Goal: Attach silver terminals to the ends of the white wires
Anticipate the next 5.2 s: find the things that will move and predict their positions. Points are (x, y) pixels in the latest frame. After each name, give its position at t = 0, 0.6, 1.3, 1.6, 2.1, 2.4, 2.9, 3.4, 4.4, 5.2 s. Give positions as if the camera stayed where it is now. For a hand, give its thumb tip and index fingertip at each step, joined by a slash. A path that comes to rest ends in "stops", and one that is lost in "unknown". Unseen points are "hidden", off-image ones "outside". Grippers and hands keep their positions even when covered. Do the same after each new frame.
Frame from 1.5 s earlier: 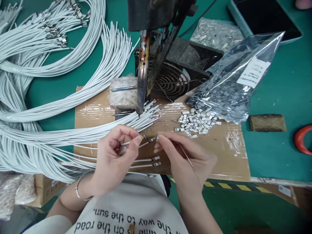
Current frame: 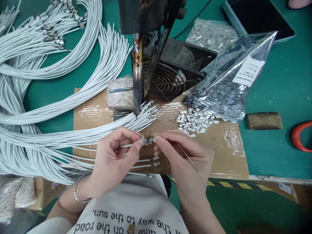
white wire: (125, 146) (125, 145) (122, 135) (116, 130) (118, 127) stops
silver terminal: (152, 140) (147, 140) (144, 130) (137, 122) (139, 119) stops
thin solder wire: (189, 159) (187, 160) (172, 149) (161, 130) (169, 148) (171, 147) (170, 145) stops
left hand: (141, 140)/(142, 144) (142, 142)/(142, 145) (139, 132)/(137, 135) (133, 124)/(130, 127) (135, 121)/(132, 123) (136, 120)/(133, 121) (136, 120)/(132, 120) (135, 123)/(133, 121) (135, 123)/(133, 121) (133, 120)/(132, 123)
right hand: (155, 137)/(156, 137) (151, 138)/(149, 138) (175, 134)/(171, 115) (169, 129)/(166, 142) (151, 127)/(152, 132) (152, 124)/(154, 131) (153, 124)/(154, 131) (152, 124)/(153, 130) (151, 124)/(152, 130) (150, 125)/(150, 129)

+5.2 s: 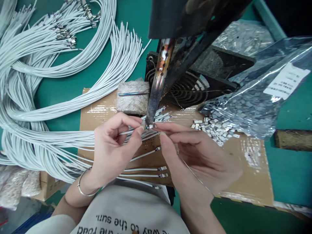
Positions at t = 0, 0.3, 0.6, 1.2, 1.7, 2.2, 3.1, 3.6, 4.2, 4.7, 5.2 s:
white wire: (125, 133) (126, 133) (125, 134) (125, 133) (126, 133) (126, 133) (127, 133) (126, 133) (126, 133) (131, 146) (149, 175)
silver terminal: (151, 126) (151, 127) (150, 127) (150, 127) (150, 126) (150, 127) (151, 128) (151, 128) (150, 128) (155, 139) (173, 189)
thin solder wire: (186, 164) (186, 164) (186, 164) (184, 164) (184, 165) (184, 165) (185, 165) (185, 167) (184, 169) (198, 172) (237, 174)
left hand: (144, 128)/(142, 131) (144, 128)/(143, 132) (144, 128)/(142, 132) (143, 128)/(141, 132) (144, 129)/(141, 132) (142, 127)/(142, 131) (143, 129)/(143, 132) (142, 129)/(142, 133) (141, 129)/(141, 133) (149, 140)/(148, 144) (139, 166)/(142, 169)
right hand: (163, 136)/(164, 143) (163, 136)/(164, 143) (162, 134)/(164, 142) (162, 134)/(162, 142) (164, 134)/(163, 143) (160, 137)/(163, 143) (161, 135)/(161, 141) (159, 135)/(158, 140) (159, 135)/(157, 141) (177, 135)/(170, 137) (279, 170)/(207, 151)

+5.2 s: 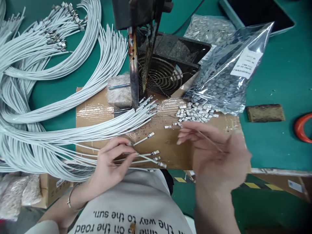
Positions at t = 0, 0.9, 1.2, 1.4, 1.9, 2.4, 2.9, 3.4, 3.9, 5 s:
white wire: (141, 156) (137, 130) stops
silver terminal: (163, 165) (156, 126) stops
thin solder wire: (210, 140) (199, 159) (207, 162) (205, 159) (178, 158) (179, 158) (203, 157) (184, 157) (182, 155) (194, 170)
white wire: hidden (127, 184) (128, 145) (126, 144) (125, 143) (126, 143) (148, 153) (132, 143) (131, 144) (131, 147)
silver terminal: (168, 127) (166, 128) (174, 126) (170, 136) (141, 137) (143, 140) (165, 141) (148, 141) (147, 141) (149, 151)
left hand: (134, 153)/(136, 155) (119, 178)/(125, 176) (141, 142)/(137, 147) (139, 137)/(136, 140) (140, 137)/(140, 143) (142, 138)/(140, 146) (150, 152)/(155, 154) (144, 140)/(140, 149) (147, 142)/(140, 151) (147, 152)/(144, 153)
right hand: (237, 130)/(187, 127) (169, 126)/(166, 127) (177, 127)/(175, 127) (171, 130)/(172, 131) (148, 138)/(141, 137) (147, 141)/(144, 139) (166, 137)/(166, 135) (150, 140)/(147, 137) (148, 141)/(146, 140) (154, 149)/(150, 153)

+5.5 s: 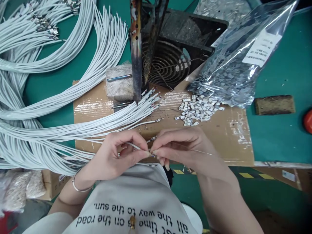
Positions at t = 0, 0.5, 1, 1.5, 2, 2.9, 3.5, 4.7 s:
thin solder wire: (193, 150) (197, 156) (173, 153) (188, 154) (189, 158) (187, 155) (187, 151) (199, 159)
white wire: (132, 145) (133, 140) (131, 142) (132, 136) (130, 136) (129, 134) (128, 135) (131, 139)
silver terminal: (152, 153) (155, 140) (147, 137) (151, 136) (152, 137) (151, 136) (155, 137) (151, 138)
left hand: (152, 151)/(146, 154) (149, 139)/(142, 142) (143, 131)/(140, 138) (149, 131)/(145, 136) (146, 131)/(145, 136) (147, 130)/(144, 135) (145, 129)/(143, 136) (146, 138)/(144, 142)
right hand: (153, 151)/(153, 152) (156, 141)/(155, 139) (149, 136)/(147, 138) (151, 133)/(152, 135) (154, 135)/(147, 136) (155, 138)/(153, 135) (157, 136)/(157, 133) (159, 136)/(154, 137)

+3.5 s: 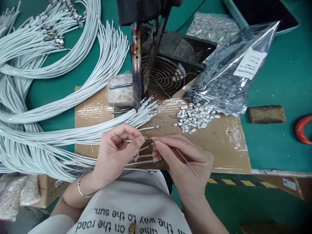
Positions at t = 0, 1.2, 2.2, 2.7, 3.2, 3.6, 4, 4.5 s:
thin solder wire: (184, 159) (196, 167) (193, 157) (190, 155) (190, 155) (187, 160) (185, 153) (172, 144)
white wire: (128, 141) (131, 145) (131, 141) (131, 140) (131, 139) (130, 138) (121, 126) (121, 122)
silver terminal: (154, 144) (150, 144) (153, 139) (150, 139) (150, 140) (150, 137) (140, 122) (140, 116)
left hand: (145, 136)/(142, 142) (145, 144)/(143, 148) (146, 140)/(145, 144) (146, 140)/(144, 144) (146, 140)/(146, 144) (145, 136)/(143, 141) (136, 124)/(133, 127) (136, 119)/(134, 122)
right hand: (156, 143)/(156, 140) (158, 143)/(152, 144) (156, 136)/(155, 137) (151, 136)/(151, 137) (152, 135)/(151, 137) (161, 130)/(150, 129) (167, 125)/(162, 132) (153, 125)/(156, 132)

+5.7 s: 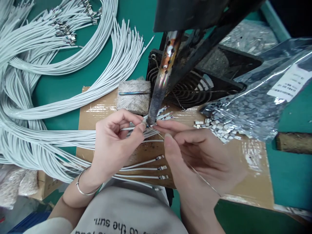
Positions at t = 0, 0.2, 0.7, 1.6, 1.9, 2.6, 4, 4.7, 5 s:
right hand: (165, 134)/(170, 147) (166, 135)/(170, 146) (164, 134)/(168, 145) (164, 135)/(166, 145) (165, 134)/(166, 144) (164, 134)/(166, 144) (162, 134)/(164, 143) stops

